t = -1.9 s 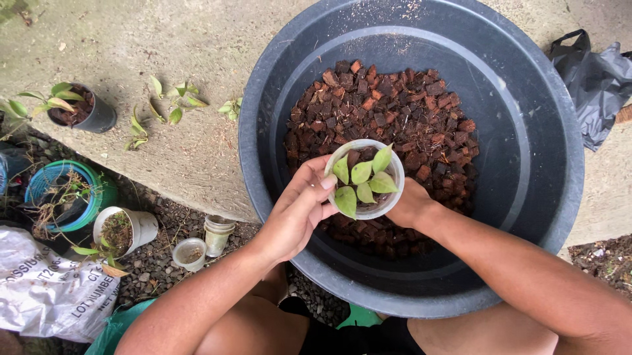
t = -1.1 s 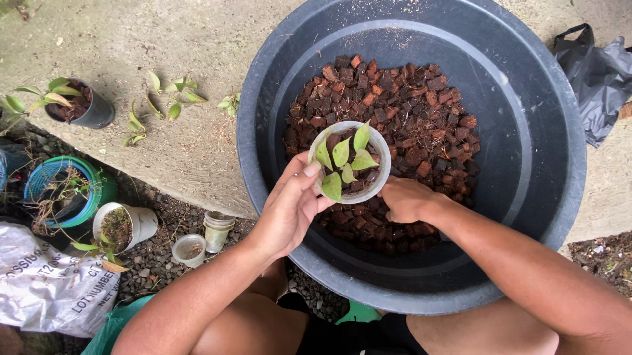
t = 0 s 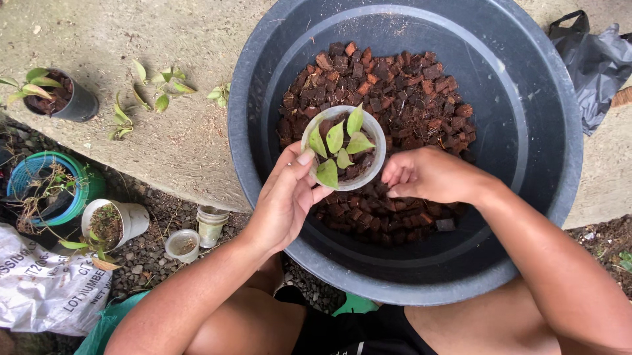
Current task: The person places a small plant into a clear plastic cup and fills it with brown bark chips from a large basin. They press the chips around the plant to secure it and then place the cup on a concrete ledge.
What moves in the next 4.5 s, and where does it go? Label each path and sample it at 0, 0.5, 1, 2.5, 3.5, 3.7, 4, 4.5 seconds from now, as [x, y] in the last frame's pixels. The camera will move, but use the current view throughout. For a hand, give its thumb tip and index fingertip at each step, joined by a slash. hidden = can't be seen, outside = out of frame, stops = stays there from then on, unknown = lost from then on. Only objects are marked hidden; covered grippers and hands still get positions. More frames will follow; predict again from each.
clear plastic cup with small green plant: [344, 148] [349, 151] [359, 163] [344, 197] [357, 200] [364, 188] [359, 152] [350, 163]
left hand: [303, 155]/[323, 144] [310, 156]/[328, 153] [317, 164]/[335, 152] [311, 165]/[345, 156] [330, 173]/[348, 161] [312, 161]/[337, 159] [328, 172]/[326, 169] [323, 168]/[321, 172]
right hand: [391, 196]/[386, 184] [378, 191]/[382, 171] [382, 197]/[385, 183] [384, 193]/[379, 184] [392, 188]/[390, 192] [396, 172]/[393, 180] [392, 155]/[391, 161] [413, 129]/[406, 131]

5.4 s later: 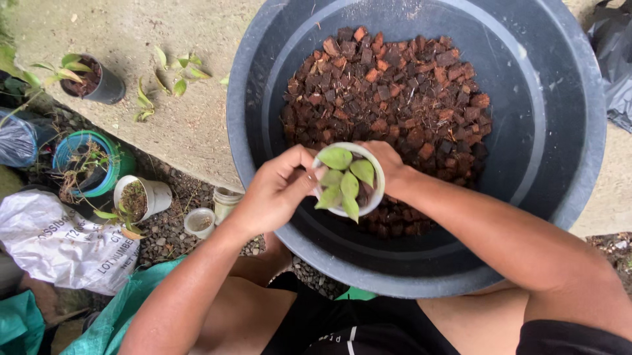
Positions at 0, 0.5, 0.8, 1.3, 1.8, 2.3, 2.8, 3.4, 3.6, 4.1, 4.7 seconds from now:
clear plastic cup with small green plant: [347, 179] [350, 192] [348, 186] [349, 186] [348, 187] [349, 187] [349, 186] [351, 185] [350, 176] [329, 129] [331, 129]
dark brown bark chip: hidden hidden [383, 141] [371, 153] [360, 162] hidden hidden hidden hidden hidden hidden
left hand: [319, 174]/[318, 178] [323, 184]/[317, 189] [322, 182]/[310, 189] [324, 184]/[311, 189] [325, 183]/[312, 188] [326, 182]/[313, 188] [329, 183]/[317, 190] [329, 182]/[317, 189] [326, 171]/[318, 181] [302, 136]/[302, 147] [313, 139]/[301, 148]
right hand: [351, 174]/[356, 169] [370, 162]/[365, 153] [402, 147]/[398, 134] [392, 160]/[387, 151] [374, 171]/[372, 158] [369, 170]/[367, 160] [369, 168]/[377, 162] [362, 168]/[368, 149] [368, 148]/[372, 127] [360, 130]/[371, 105] [353, 131]/[350, 113]

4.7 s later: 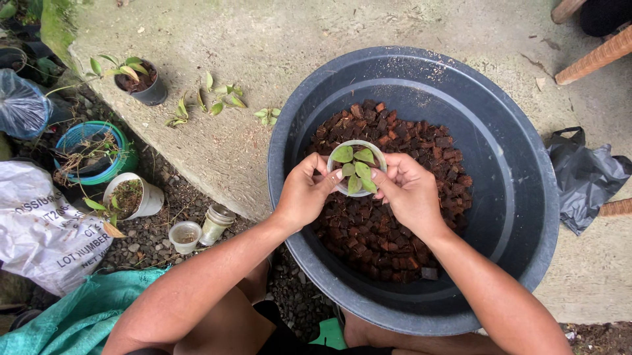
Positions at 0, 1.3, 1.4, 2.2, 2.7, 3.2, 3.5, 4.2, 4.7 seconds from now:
clear plastic cup with small green plant: [357, 169] [122, 21] [142, 16] [162, 33] [161, 25] hidden hidden hidden hidden
empty clear plastic cup: [185, 236] [185, 236] [185, 236] [185, 236] [183, 233] [181, 230] [180, 228] [180, 238] [174, 211]
left hand: [341, 172]/[329, 177] [123, 35]/[123, 49] [141, 30]/[139, 42] [166, 42]/[166, 53] [184, 31]/[181, 48] [177, 159]/[172, 164] [166, 221]/[162, 221] [160, 230]/[158, 226] [161, 201]/[166, 191]
right hand: [374, 174]/[373, 160] [230, 122]/[233, 106] [222, 115]/[225, 101] [214, 112]/[216, 100] [217, 113]/[224, 105] [227, 107]/[232, 99] [198, 171]/[201, 161] [209, 175]/[213, 172] [276, 143]/[278, 134]

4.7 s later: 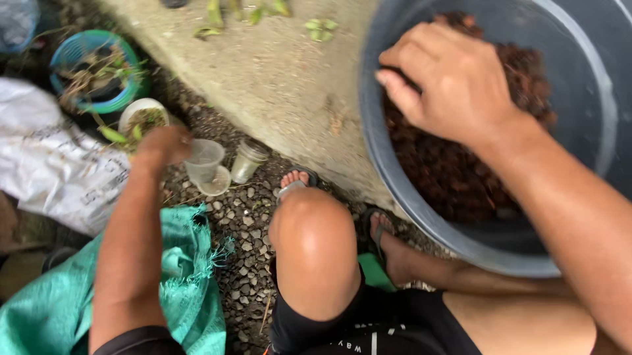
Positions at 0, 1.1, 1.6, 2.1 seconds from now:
empty clear plastic cup: [202, 160] [478, 104] [451, 95] [449, 92]
left hand: [189, 149]/[192, 137] [462, 82]/[468, 67] [442, 74]/[446, 70] [441, 78]/[442, 70]
right hand: [386, 78]/[393, 65] [488, 258]/[506, 249] [545, 217]/[541, 209] [477, 168]/[462, 143]

